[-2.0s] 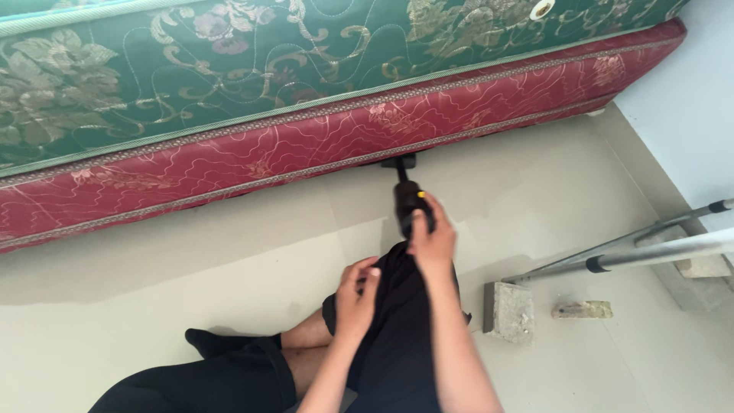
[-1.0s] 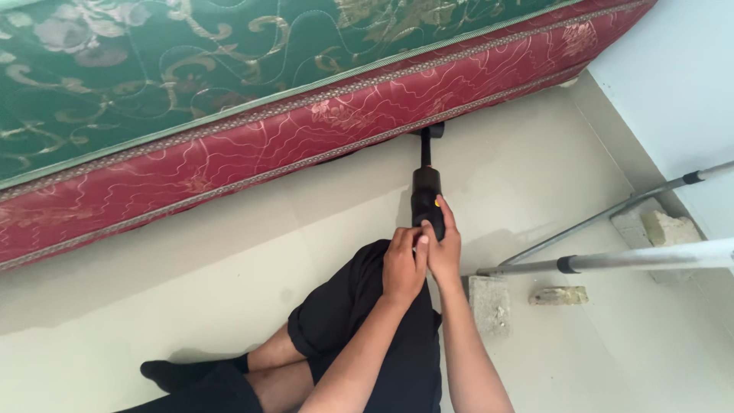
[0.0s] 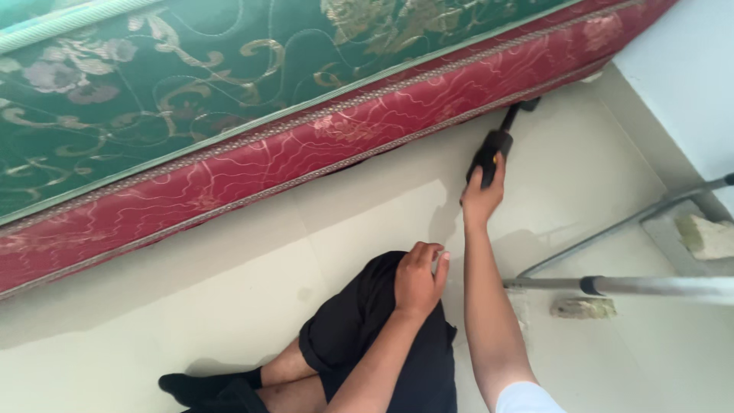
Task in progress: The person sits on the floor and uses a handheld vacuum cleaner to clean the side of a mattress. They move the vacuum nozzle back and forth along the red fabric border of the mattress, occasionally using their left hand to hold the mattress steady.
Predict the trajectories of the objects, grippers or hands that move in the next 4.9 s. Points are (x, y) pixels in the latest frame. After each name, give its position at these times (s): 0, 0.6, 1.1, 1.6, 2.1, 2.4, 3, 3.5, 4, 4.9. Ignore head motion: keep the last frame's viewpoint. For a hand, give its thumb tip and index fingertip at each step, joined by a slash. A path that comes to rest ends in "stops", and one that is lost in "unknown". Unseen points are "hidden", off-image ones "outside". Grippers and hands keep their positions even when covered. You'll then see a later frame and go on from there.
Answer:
black handheld vacuum cleaner: (493, 151) (512, 131) (523, 118) (469, 157) (442, 205) (439, 190) (316, 266) (286, 301) (259, 287) (176, 316)
left hand: (447, 255)/(440, 251) (445, 256)/(438, 254) (444, 256)/(438, 257) (444, 259)/(437, 261) (439, 260)/(430, 248) (431, 264)/(423, 253) (289, 348)/(299, 327) (307, 343)/(305, 317) (272, 329)/(274, 318) (207, 322)/(216, 327)
right hand: (478, 170)/(496, 155) (503, 149)/(523, 134) (510, 138)/(528, 124) (459, 184)/(475, 166) (446, 235)/(457, 211) (441, 210)/(450, 185) (309, 300)/(321, 261) (298, 317)/(299, 289) (292, 345)/(293, 308) (302, 362)/(290, 346)

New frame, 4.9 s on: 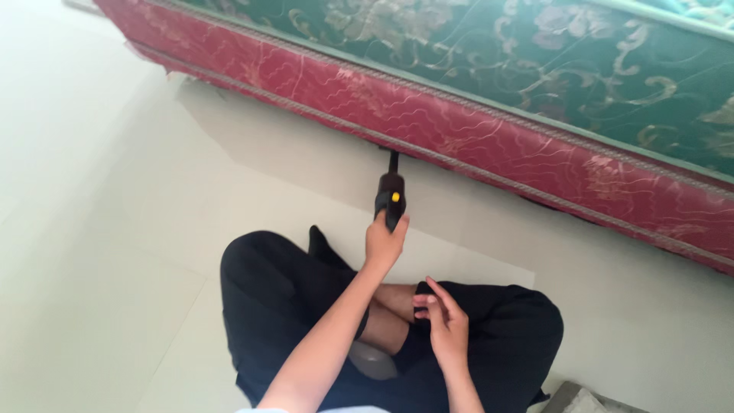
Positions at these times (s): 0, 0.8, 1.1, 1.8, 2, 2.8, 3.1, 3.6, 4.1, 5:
black handheld vacuum cleaner: (391, 192) (344, 189) (325, 154) (288, 142) (287, 151) (307, 164) (272, 136) (225, 119) (215, 127) (226, 139)
left hand: (407, 212)/(399, 221) (361, 213)/(350, 214) (347, 169)/(336, 174) (315, 141)/(316, 166) (313, 143)/(312, 166) (262, 107)/(277, 103) (253, 99)/(269, 96) (242, 107)/(255, 102) (228, 102)/(243, 95) (223, 110)/(233, 105)
right hand: (432, 296)/(428, 278) (418, 296)/(413, 281) (401, 295)/(397, 278) (372, 258)/(375, 237) (317, 213)/(330, 186) (313, 194)/(324, 164) (291, 176)/(302, 161) (243, 158)/(246, 131) (235, 165)/(236, 128) (258, 177)/(253, 155)

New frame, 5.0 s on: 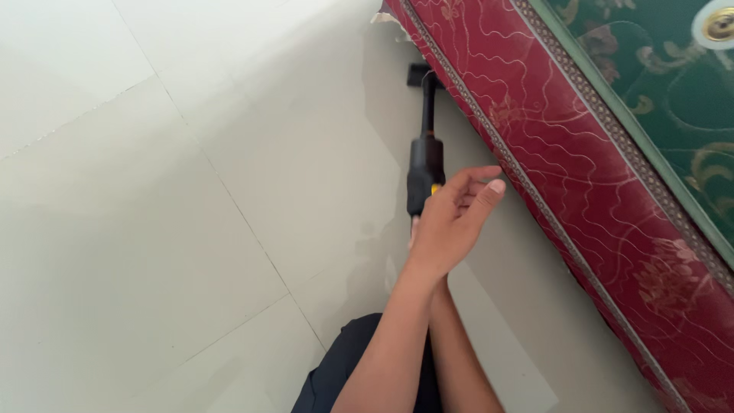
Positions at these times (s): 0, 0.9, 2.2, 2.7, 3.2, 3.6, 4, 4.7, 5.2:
black handheld vacuum cleaner: (427, 170) (449, 127) (479, 224) (492, 233) (505, 303) (547, 309) (576, 331) (627, 400) outside
left hand: (501, 184)/(500, 172) (506, 183)/(505, 170) (515, 192)/(508, 180) (515, 187)/(508, 180) (534, 247)/(520, 236) (525, 286)/(517, 269) (519, 286)/(515, 277) (515, 291)/(511, 282) (520, 293)/(516, 283)
right hand: (433, 230)/(443, 205) (440, 186)/(447, 174) (467, 256)/(486, 232) (484, 270)/(504, 246) (495, 350)/(520, 330) (531, 342)/(562, 327) (557, 358)/(589, 346) outside outside

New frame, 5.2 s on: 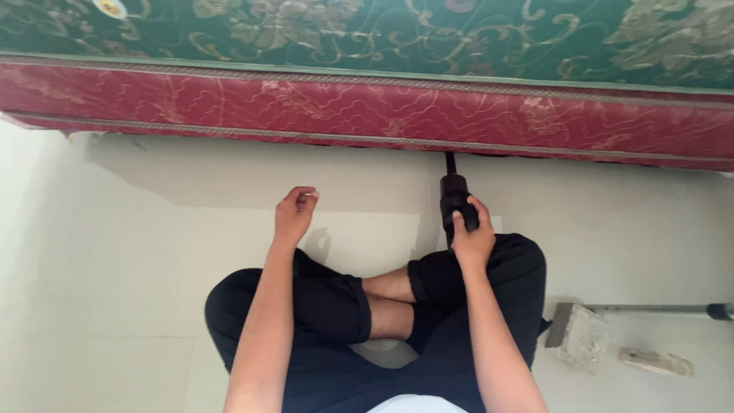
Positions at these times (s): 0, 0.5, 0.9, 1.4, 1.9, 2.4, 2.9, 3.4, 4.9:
black handheld vacuum cleaner: (455, 196) (446, 198) (495, 194) (559, 194) (598, 205) (616, 198) (627, 198) (624, 199) (572, 192)
left hand: (315, 193)/(313, 190) (313, 193)/(312, 190) (314, 195)/(313, 193) (318, 197)/(305, 182) (325, 205)/(319, 191) (427, 221)/(425, 204) (536, 245)/(529, 221) (526, 240)/(523, 222) (497, 245)/(496, 236)
right hand: (456, 211)/(470, 196) (460, 215)/(469, 199) (490, 202)/(507, 191) (562, 202)/(576, 192) (594, 217)/(612, 206) (610, 212)/(630, 203) (624, 220)/(639, 216) (605, 222)/(628, 216) (579, 202)/(590, 188)

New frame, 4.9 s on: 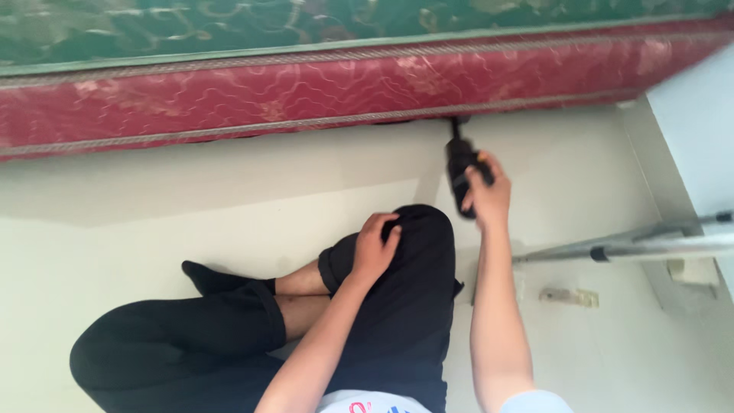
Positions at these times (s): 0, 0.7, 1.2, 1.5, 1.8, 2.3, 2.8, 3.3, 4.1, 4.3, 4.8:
black handheld vacuum cleaner: (462, 159) (282, 218) (298, 238) (299, 249) (284, 267) (285, 253) (278, 226) (155, 199) (285, 194) (215, 194) (226, 211)
left hand: (396, 227)/(394, 217) (299, 277)/(305, 272) (294, 278)/(308, 272) (282, 275)/(312, 260) (265, 276)/(309, 259) (281, 247)/(292, 246) (265, 226)/(283, 211) (157, 256)/(186, 223) (308, 234)/(316, 237) (242, 230)/(264, 227) (228, 239)/(251, 242)
right hand: (469, 169)/(479, 153) (300, 243)/(299, 217) (327, 315)/(333, 277) (307, 324)/(315, 291) (305, 343)/(303, 309) (292, 318)/(300, 272) (318, 325)/(326, 301) (225, 275)/(235, 257) (337, 262)/(350, 249) (278, 261)/(287, 242) (273, 273)/(277, 252)

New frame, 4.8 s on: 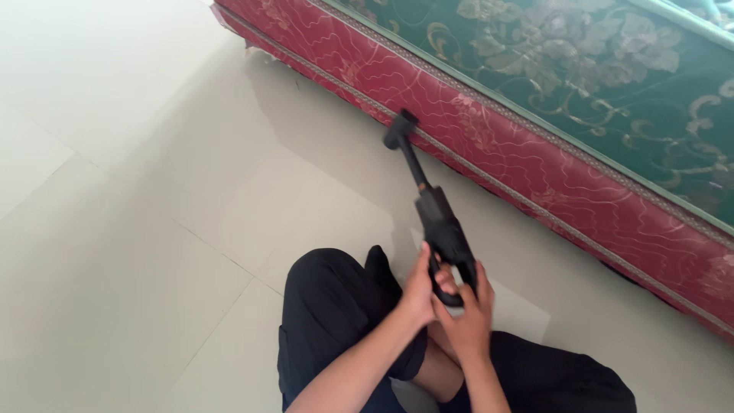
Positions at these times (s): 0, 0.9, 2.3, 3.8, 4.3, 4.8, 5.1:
black handheld vacuum cleaner: (442, 225) (378, 151) (292, 80) (298, 96) (272, 71) (333, 120) (269, 73)
left hand: (424, 244)/(437, 261) (356, 159)/(371, 178) (271, 106)/(291, 116) (293, 97)/(296, 116) (263, 96)/(262, 105) (340, 119)/(330, 132) (282, 87)/(253, 88)
right hand: (435, 298)/(453, 286) (451, 324)/(455, 307) (314, 150)/(291, 114) (311, 178)/(322, 167) (291, 144)/(288, 129) (339, 202)/(352, 194) (286, 152)/(292, 145)

